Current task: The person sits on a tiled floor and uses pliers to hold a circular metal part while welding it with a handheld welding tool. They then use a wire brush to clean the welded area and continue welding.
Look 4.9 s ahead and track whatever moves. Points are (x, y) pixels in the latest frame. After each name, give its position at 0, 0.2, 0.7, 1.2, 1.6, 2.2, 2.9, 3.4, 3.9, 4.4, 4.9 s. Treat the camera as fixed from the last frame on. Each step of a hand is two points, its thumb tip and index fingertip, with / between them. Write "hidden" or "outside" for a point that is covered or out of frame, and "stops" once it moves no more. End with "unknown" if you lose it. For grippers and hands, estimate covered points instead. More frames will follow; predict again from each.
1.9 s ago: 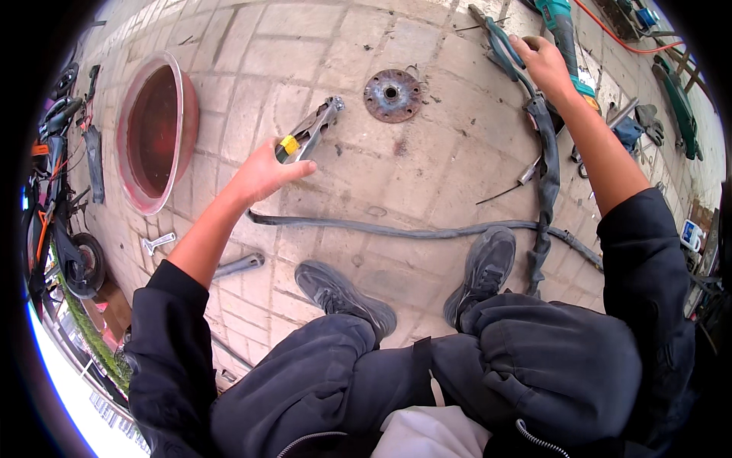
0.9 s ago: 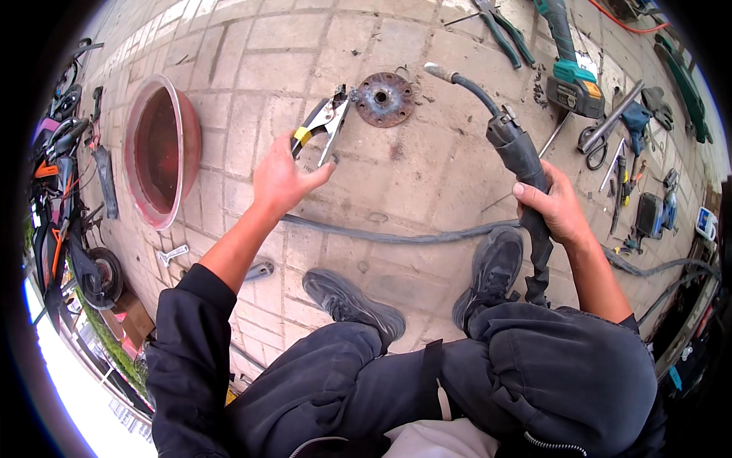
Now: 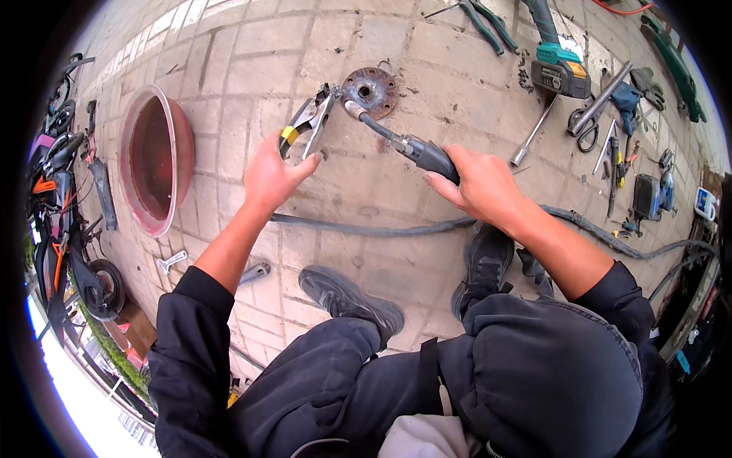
metal ground clamp with yellow tape: (310, 120) (310, 118) (305, 114) (306, 113) (305, 103) (310, 107) (308, 106) (305, 118) (314, 113) stops
black welding torch: (426, 155) (421, 149) (416, 146) (413, 146) (413, 145) (410, 141) (414, 135) (415, 136) (414, 136) (408, 141) (407, 142)
left hand: (315, 158)/(281, 134) (299, 147)/(284, 138) (272, 129)/(287, 144) (273, 124)/(289, 144) (271, 112)/(294, 137) (276, 120)/(296, 139) (273, 121)/(297, 142) (302, 146)/(277, 129) (318, 157)/(281, 123) (321, 156)/(283, 125) (315, 154)/(281, 123)
right hand: (431, 179)/(448, 162) (421, 173)/(439, 159) (404, 164)/(427, 177) (402, 163)/(428, 171) (402, 161)/(429, 171) (399, 159)/(430, 163) (401, 147)/(423, 164) (403, 149)/(425, 164) (402, 148)/(430, 170) (402, 160)/(430, 161) (406, 163)/(431, 156)

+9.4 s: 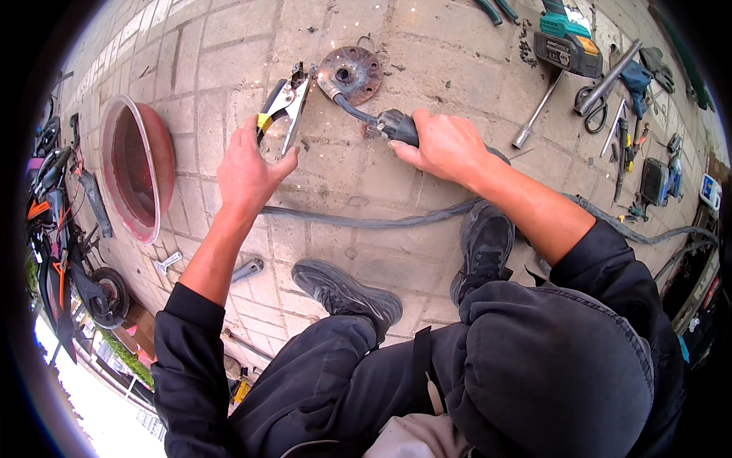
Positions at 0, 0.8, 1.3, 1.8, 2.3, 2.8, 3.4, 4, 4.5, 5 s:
black welding torch: (395, 125) (394, 127) (395, 125) (432, 90) (447, 92) (435, 111) (444, 110) (461, 119) (462, 133) (476, 144)
yellow and black cutting pliers: hidden hidden hidden hidden hidden hidden hidden (609, 240) (608, 234) (610, 217)
left hand: (291, 151)/(253, 117) (292, 151)/(253, 117) (293, 151)/(253, 116) (295, 153)/(253, 117) (292, 150)/(249, 114) (390, 155)/(375, 135) (448, 112)/(463, 109) (468, 122)/(473, 134) (475, 149)/(484, 156) (485, 168)/(496, 164)
right hand: (399, 147)/(425, 131) (395, 149)/(424, 134) (395, 149)/(422, 132) (432, 119)/(453, 108) (440, 122)/(459, 97) (434, 146)/(458, 103) (612, 166)/(617, 168) (609, 247)/(625, 237) (606, 243)/(616, 240) (601, 226)/(608, 233)

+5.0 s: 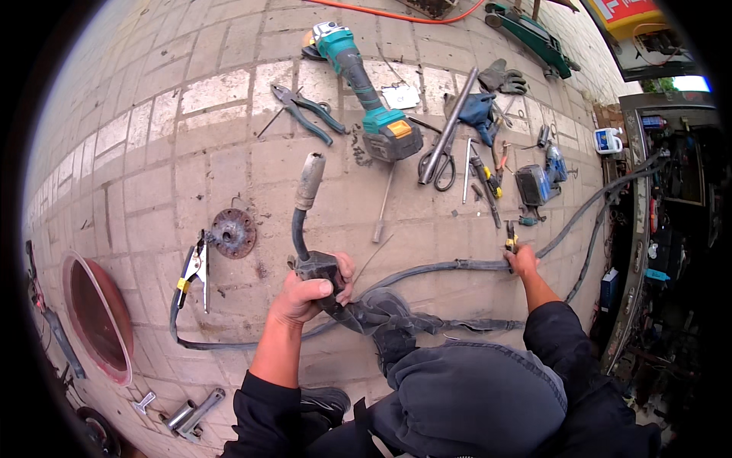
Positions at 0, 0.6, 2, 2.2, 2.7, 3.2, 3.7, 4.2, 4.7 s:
black welding torch: (318, 271) (329, 280) (326, 285) (326, 281) (329, 271) (333, 268) (327, 277) stops
yellow and black cutting pliers: (511, 238) (433, 181) (415, 169) (411, 177) (392, 193) (374, 190) (395, 181) (374, 188) (370, 197)
left hand: (325, 288)/(342, 276) (339, 302)/(357, 287) (338, 308)/(354, 292) (340, 304)/(354, 288) (344, 291)/(356, 279) (352, 283)/(361, 277) (344, 293)/(353, 283) (339, 288)/(346, 282) (338, 291)/(352, 282)
right hand: (506, 250)/(516, 252) (440, 209)/(431, 190) (451, 186)/(440, 166) (424, 205)/(423, 184) (378, 231)/(383, 225) (354, 228)/(360, 222) (392, 222)/(397, 200) (371, 223)/(381, 204) (363, 238)/(367, 223)

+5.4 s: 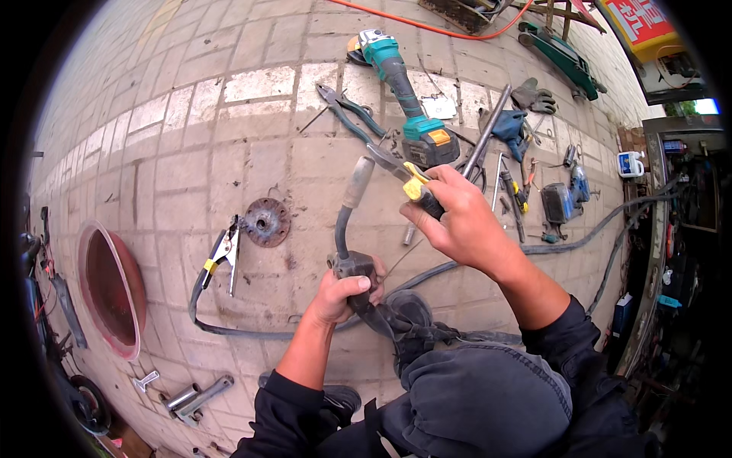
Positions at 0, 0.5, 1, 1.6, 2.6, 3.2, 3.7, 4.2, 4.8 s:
black welding torch: (353, 269) (332, 266) (328, 265) (329, 248) (336, 233) (335, 235) (357, 221) (395, 200) (353, 231)
yellow and black cutting pliers: (409, 181) (364, 199) (365, 209) (460, 259) (450, 197) (463, 186) (84, 394) (294, 316) (461, 230)
left hand: (362, 283)/(376, 275) (340, 259)/(350, 267) (335, 256)/(342, 267) (337, 237)/(346, 242) (352, 236)/(344, 232) (347, 249)/(325, 253) (379, 226)/(364, 228) (406, 225)/(389, 224) (389, 274)/(380, 260)
right hand: (404, 214)/(416, 199) (351, 208)/(366, 218) (354, 222)/(370, 228) (455, 273)/(461, 266) (465, 212)/(468, 203) (462, 208)/(470, 203) (120, 410)/(104, 394) unknown

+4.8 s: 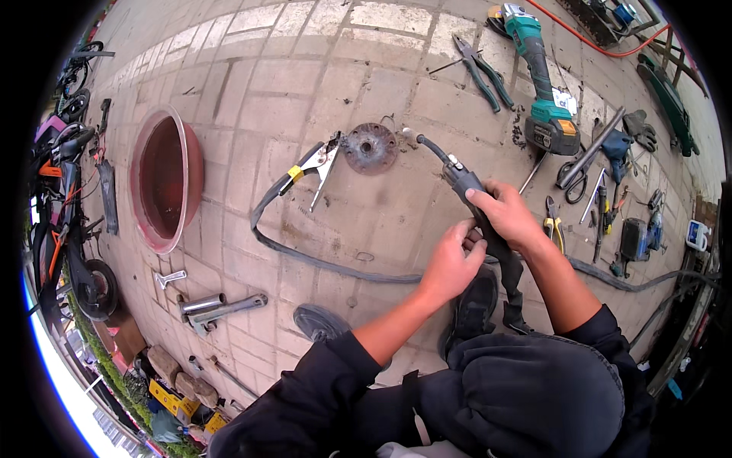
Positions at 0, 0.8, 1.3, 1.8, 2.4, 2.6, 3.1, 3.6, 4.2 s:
black welding torch: (464, 183) (437, 212) (458, 176) (456, 169) (514, 203) (487, 196) (487, 196) (487, 196) hidden
left hand: (485, 239)/(478, 223) (410, 203)/(425, 205) (400, 210)/(412, 214) (377, 239)/(371, 238) (316, 256)/(322, 242) (293, 353)/(308, 316) (431, 456)/(448, 427) (577, 341)/(576, 272) unknown
right hand: (469, 193)/(473, 189) (430, 219)/(438, 215) (467, 173)/(461, 192) (459, 165)/(453, 193) (511, 237)/(529, 214) (527, 257)/(536, 242) outside outside outside

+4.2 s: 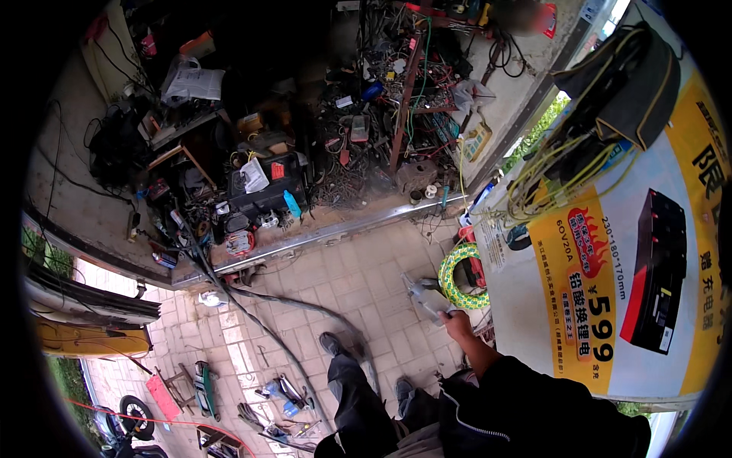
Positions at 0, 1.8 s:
left hand: (311, 435)/(306, 431) (306, 244)/(305, 249)
right hand: (438, 314)/(445, 319) (389, 129)/(397, 133)

